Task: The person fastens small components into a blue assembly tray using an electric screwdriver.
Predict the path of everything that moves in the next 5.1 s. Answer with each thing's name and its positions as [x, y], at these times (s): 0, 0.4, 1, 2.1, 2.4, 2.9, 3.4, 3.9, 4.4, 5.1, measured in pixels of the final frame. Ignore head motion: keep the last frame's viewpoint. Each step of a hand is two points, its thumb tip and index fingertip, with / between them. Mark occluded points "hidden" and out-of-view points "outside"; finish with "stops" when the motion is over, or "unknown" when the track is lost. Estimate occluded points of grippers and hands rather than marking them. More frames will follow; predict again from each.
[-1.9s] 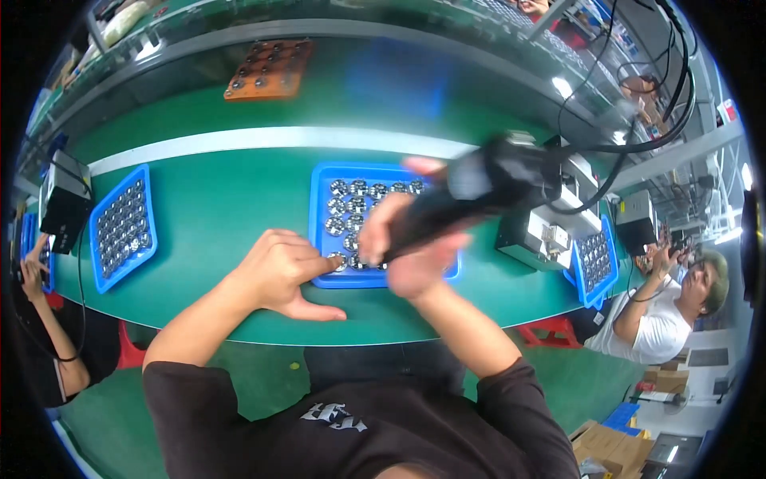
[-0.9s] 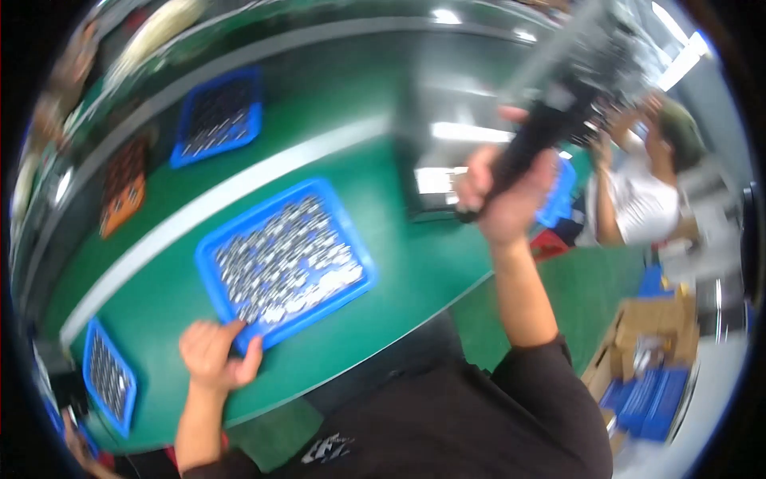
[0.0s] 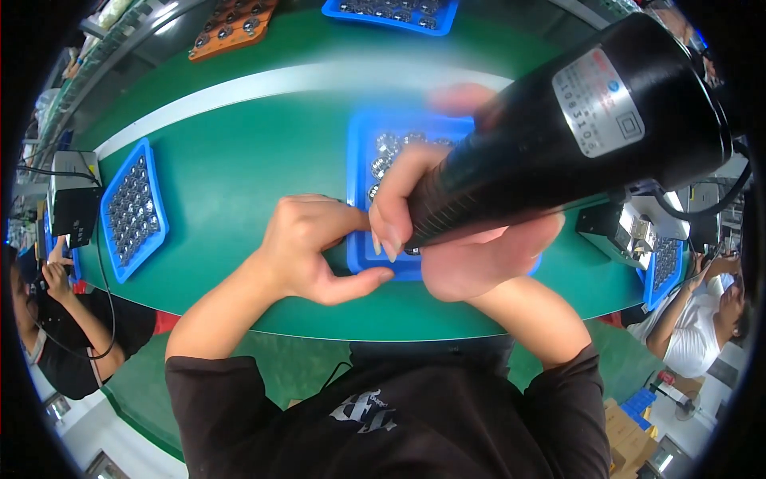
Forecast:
black electric screwdriver: [551, 150] [534, 141] [482, 217] [727, 257] [708, 255] [697, 193] [672, 145] [634, 137] [589, 141] [721, 223]
left hand: [376, 272]/[367, 236] [378, 274]/[368, 235] [381, 284]/[365, 245] [495, 376]/[501, 361] [504, 368]/[507, 352] [501, 295]/[483, 239] [480, 327]/[460, 262] [473, 302]/[452, 231] [470, 302]/[433, 260] [452, 305]/[438, 213]
right hand: [556, 211]/[417, 181] [547, 229]/[398, 167] [481, 317]/[363, 133] [736, 295]/[726, 204] [723, 292]/[703, 205] [726, 250]/[623, 93] [704, 198]/[567, 141] [664, 191]/[525, 139] [628, 209]/[489, 105] [733, 257]/[703, 159]

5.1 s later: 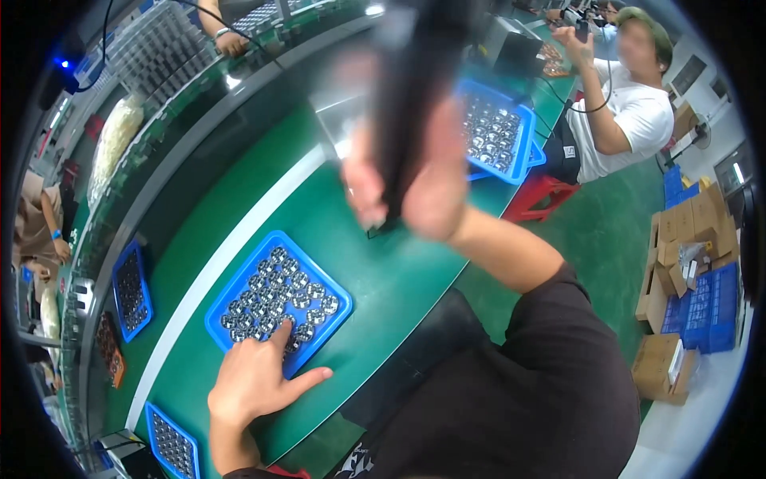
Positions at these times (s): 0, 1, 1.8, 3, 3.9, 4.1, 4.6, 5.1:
black electric screwdriver: [409, 96] [242, 246] [242, 258] [264, 282] [271, 307] [456, 187] [470, 90] [345, 264]
left hand: [326, 377]/[282, 328] [312, 365]/[283, 335] [304, 360]/[279, 349] [305, 368]/[283, 347] [301, 364]/[288, 338] [316, 380]/[292, 338] [315, 365]/[301, 346] [301, 385]/[271, 358]
right hand: [458, 97]/[333, 85] [271, 278]/[212, 245] [272, 284]/[220, 279] [288, 325]/[226, 267] [306, 339]/[226, 279] [552, 232]/[370, 84] [513, 97]/[433, 58] [437, 279]/[258, 178]

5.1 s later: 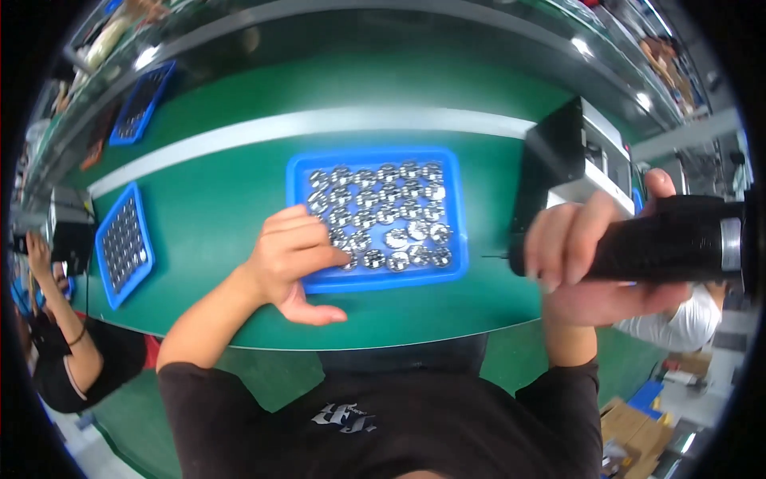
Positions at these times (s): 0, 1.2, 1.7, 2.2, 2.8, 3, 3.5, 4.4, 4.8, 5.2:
black electric screwdriver: [640, 245] [432, 141] [673, 230] [660, 202] [685, 222] [674, 212] [645, 226] [458, 145] [447, 143] [445, 157]
left hand: [346, 307]/[342, 254] [356, 324]/[354, 250] [347, 323]/[352, 243] [323, 311]/[327, 234] [316, 309]/[324, 233] [320, 303]/[323, 230] [331, 303]/[338, 236] [344, 310]/[350, 245] stops
right hand: [692, 296]/[653, 143] [455, 202]/[353, 132] [681, 278]/[592, 125] [682, 220]/[648, 163] [716, 260]/[688, 164] [709, 236]/[674, 165] [677, 250]/[629, 164] [472, 181]/[367, 140] [479, 176]/[367, 134] [482, 199]/[369, 144]

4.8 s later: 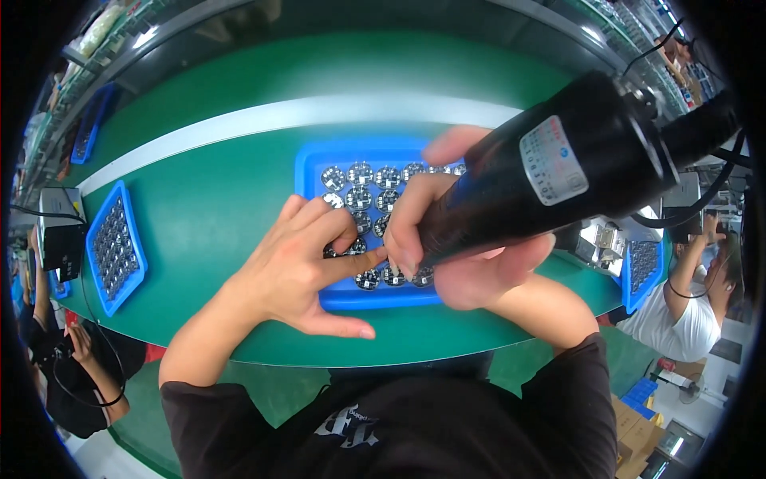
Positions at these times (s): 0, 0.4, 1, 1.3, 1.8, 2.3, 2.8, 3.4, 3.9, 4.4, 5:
black electric screwdriver: [533, 180] [526, 197] [487, 273] [529, 254] [723, 282] [676, 252] [534, 155] [429, 148] [454, 151] [439, 152] [701, 253]
left hand: [365, 332]/[373, 257] [367, 335]/[375, 260] [374, 331]/[380, 265] [372, 335]/[384, 266] [337, 312]/[317, 246] [326, 290]/[300, 234] [337, 307]/[338, 252] [346, 312]/[344, 254] [347, 310]/[347, 253] [350, 312]/[343, 257] [338, 312]/[342, 251]
right hand: [586, 255]/[409, 137] [576, 276]/[412, 152] [499, 344]/[423, 209] [575, 320]/[475, 186] [737, 315]/[734, 227] [701, 276]/[671, 202] [588, 309]/[351, 160] [436, 204]/[357, 151] [476, 236]/[347, 188] [482, 254]/[348, 130] [724, 318]/[668, 138]

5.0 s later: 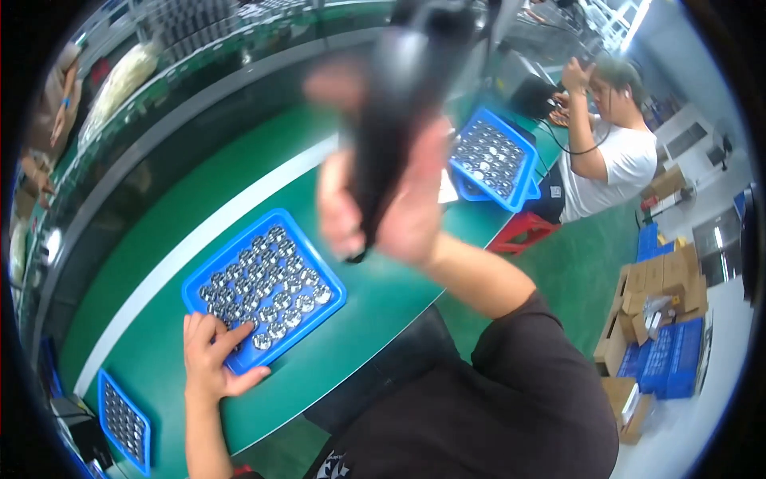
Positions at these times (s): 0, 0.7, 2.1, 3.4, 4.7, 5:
black electric screwdriver: [393, 126] [460, 138] [182, 245] [204, 264] [485, 124] [475, 100]
left hand: [271, 373]/[246, 331] [255, 371]/[235, 335] [263, 369]/[240, 334] [266, 368]/[238, 336] [267, 378]/[236, 334] [240, 385]/[211, 358]
right hand: [482, 126]/[308, 99] [499, 128]/[420, 107] [191, 280]/[157, 262] [211, 304]/[177, 274] [540, 164]/[407, 93] [509, 88]/[443, 82]

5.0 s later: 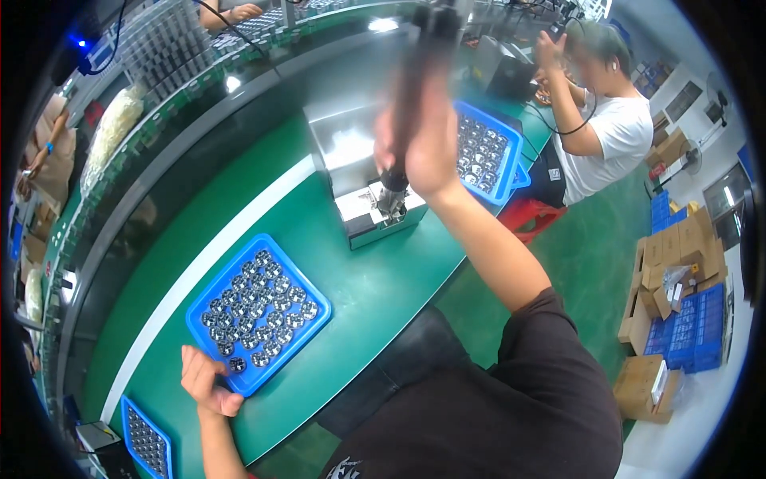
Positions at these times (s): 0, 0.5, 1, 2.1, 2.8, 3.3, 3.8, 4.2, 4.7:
black electric screwdriver: [415, 98] [316, 208] [171, 296] [174, 240] [169, 278] [177, 281] [181, 298] [191, 265] [427, 94]
left hand: [244, 396]/[220, 374] [253, 385]/[225, 367] [263, 394]/[237, 369] [228, 384]/[222, 364] [242, 384]/[232, 359] unknown
right hand: [442, 79]/[385, 87] [384, 178]/[261, 170] [178, 297]/[158, 295] [193, 188]/[128, 214] [172, 301]/[160, 290] [180, 305]/[165, 292] [191, 341]/[172, 315] [207, 276]/[170, 258] [462, 78]/[393, 79]

